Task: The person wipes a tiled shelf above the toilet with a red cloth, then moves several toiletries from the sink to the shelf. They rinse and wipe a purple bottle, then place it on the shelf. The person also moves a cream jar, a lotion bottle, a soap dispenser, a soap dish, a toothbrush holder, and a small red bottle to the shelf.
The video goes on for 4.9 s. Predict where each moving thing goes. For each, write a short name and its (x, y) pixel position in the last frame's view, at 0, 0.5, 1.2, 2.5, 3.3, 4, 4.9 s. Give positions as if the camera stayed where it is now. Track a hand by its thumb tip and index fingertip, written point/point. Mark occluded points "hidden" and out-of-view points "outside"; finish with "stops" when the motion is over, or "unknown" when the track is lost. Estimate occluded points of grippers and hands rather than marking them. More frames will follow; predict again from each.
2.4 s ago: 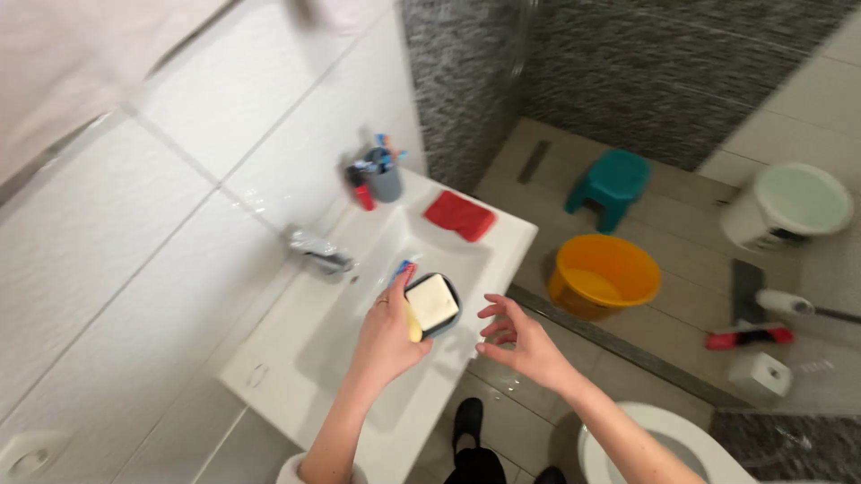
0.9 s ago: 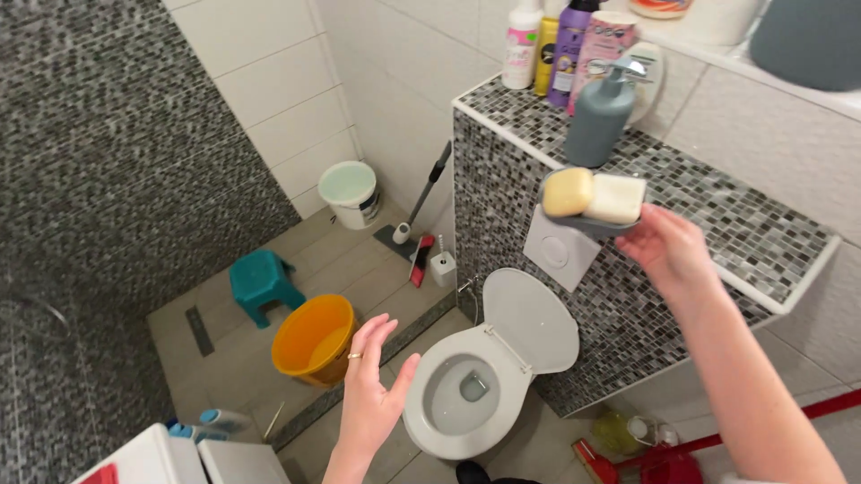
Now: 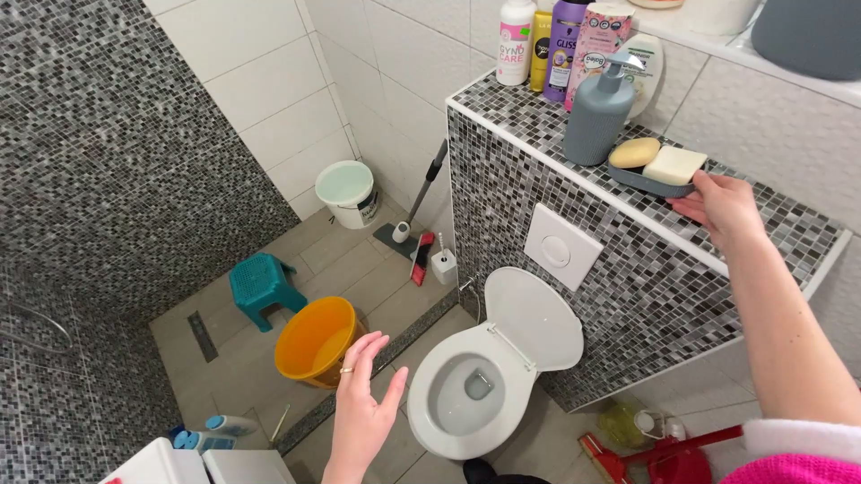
left hand: (402, 368)/(390, 339) (397, 367)/(386, 337) (300, 478)/(291, 461) outside outside outside outside
right hand: (697, 174)/(695, 179) (694, 187)/(685, 198) (415, 312)/(410, 305) outside outside outside outside

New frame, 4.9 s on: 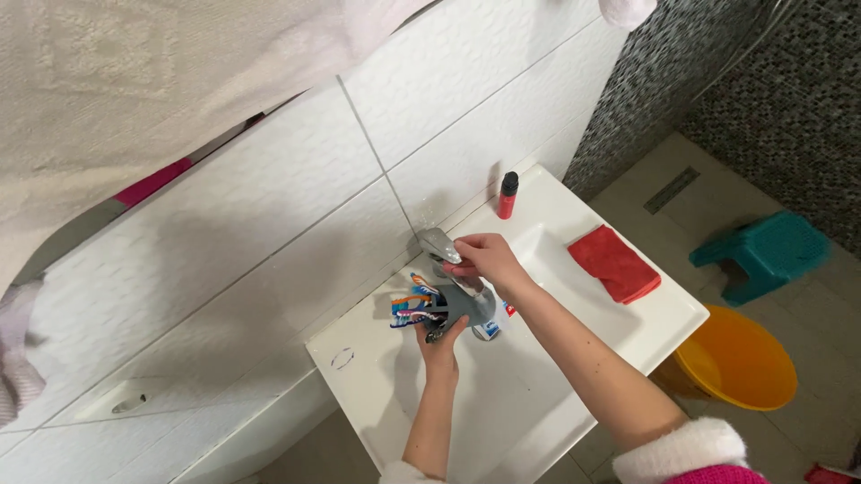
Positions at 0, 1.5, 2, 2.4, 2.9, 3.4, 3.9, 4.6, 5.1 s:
gray toothbrush holder with toothbrushes: (461, 307) (480, 297) (480, 294) (479, 294) (481, 307) (480, 316) (479, 317) (497, 327) (528, 322)
red cloth: (613, 263) (613, 263) (613, 263) (613, 263) (613, 263) (613, 263) (613, 263) (622, 260) (569, 278)
chrome faucet lever: (439, 246) (445, 245) (445, 245) (445, 245) (445, 245) (445, 245) (443, 248) (457, 248) (457, 248)
left hand: (477, 313)/(421, 306) (474, 298)/(440, 304) (478, 297)/(440, 304) (477, 297)/(438, 306) (483, 317)/(448, 313) (481, 343)/(454, 321) (484, 339)/(456, 317) (472, 351)/(458, 331) (502, 350)/(490, 337)
right hand: (456, 246)/(457, 246) (471, 302)/(494, 270) (472, 302)/(499, 267) (476, 302)/(497, 263) (476, 301)/(468, 289) (492, 281)/(487, 288) (467, 267)/(451, 260) (586, 270)/(589, 239) (577, 287)/(571, 258)

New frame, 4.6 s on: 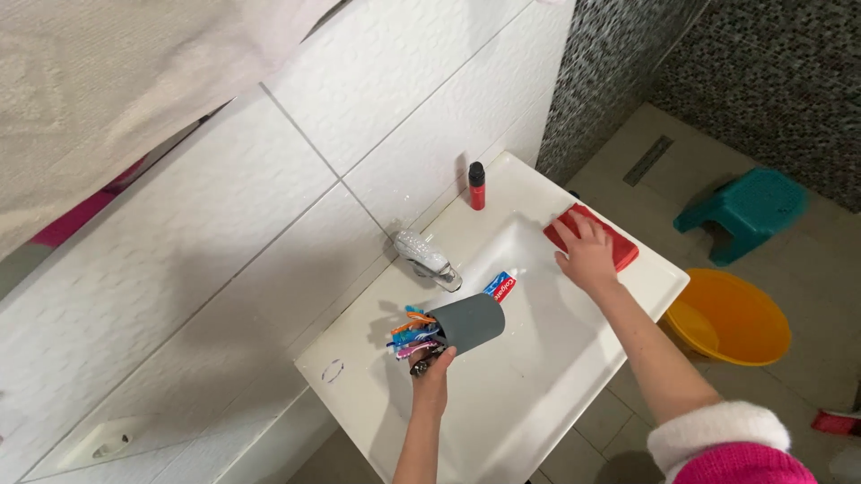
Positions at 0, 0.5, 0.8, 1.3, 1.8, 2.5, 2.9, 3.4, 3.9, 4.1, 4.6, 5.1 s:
gray toothbrush holder with toothbrushes: (467, 323) (490, 316) (486, 311) (489, 317) (507, 309) (512, 323) (490, 303) (496, 309) (512, 299) (517, 296) (546, 306) (679, 394)
red cloth: (592, 238) (540, 263) (486, 287) (488, 285) (534, 270) (511, 288) (529, 294) (531, 274) (555, 317) (569, 312) (629, 271) (630, 278)
left hand: (453, 349)/(437, 331) (481, 344)/(470, 332) (491, 336)/(476, 318) (499, 335)/(472, 313) (501, 340)/(469, 299) (501, 357)/(476, 303) (488, 317)/(458, 303) (498, 322)/(468, 311) (507, 330)/(484, 314) (517, 330)/(473, 292) (541, 336)/(501, 290) (691, 421)/(679, 375)
right hand: (557, 253)/(556, 222) (547, 271)/(538, 244) (490, 312)/(475, 295) (503, 304)/(488, 289) (556, 265)/(538, 280) (516, 274)/(528, 302) (542, 308)/(537, 282) (540, 305)/(532, 277) (552, 270)/(527, 290) (568, 276)/(558, 298) (595, 304)/(605, 258) (650, 423)/(702, 340)

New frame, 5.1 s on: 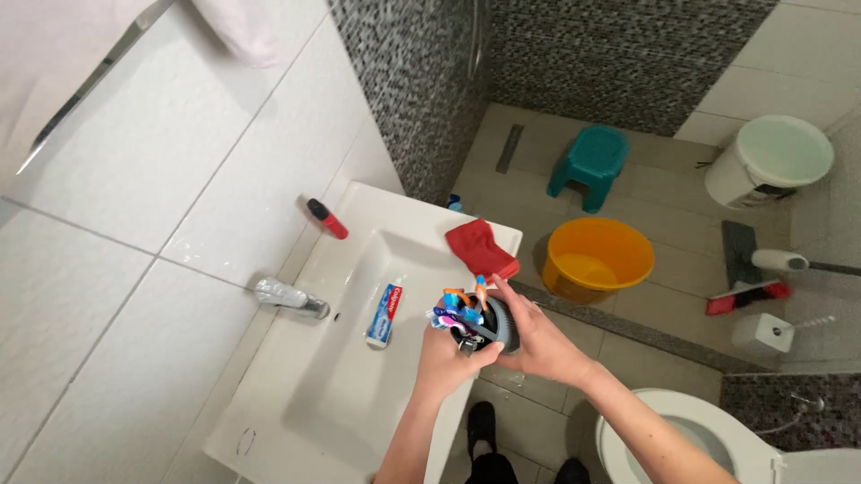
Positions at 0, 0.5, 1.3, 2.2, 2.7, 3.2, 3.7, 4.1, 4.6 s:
gray toothbrush holder with toothbrushes: (490, 327) (747, 400) outside hidden hidden hidden hidden hidden hidden
left hand: (499, 344)/(486, 312) (769, 474)/(716, 341) outside outside outside outside (582, 462)/(570, 423) (432, 425)/(415, 386) (368, 405)/(357, 377)
right hand: (489, 360)/(492, 278) (720, 438)/(775, 357) unknown

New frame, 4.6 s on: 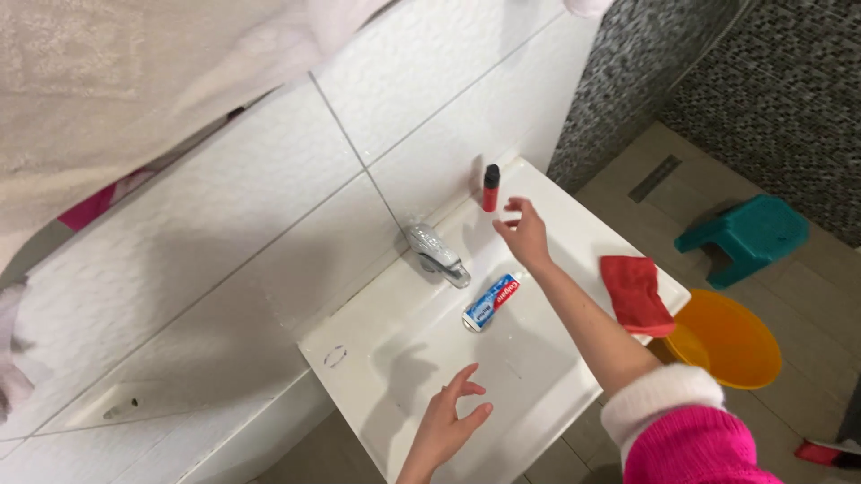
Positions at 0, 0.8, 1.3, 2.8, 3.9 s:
small red bottle with black cap: (490, 188) (495, 192) (557, 259) hidden hidden
left hand: (487, 405)/(477, 367) (472, 389)/(468, 367) (518, 360)/(521, 343) outside outside
right hand: (495, 220)/(509, 202) (488, 200)/(493, 194) (547, 262)/(559, 259) unknown

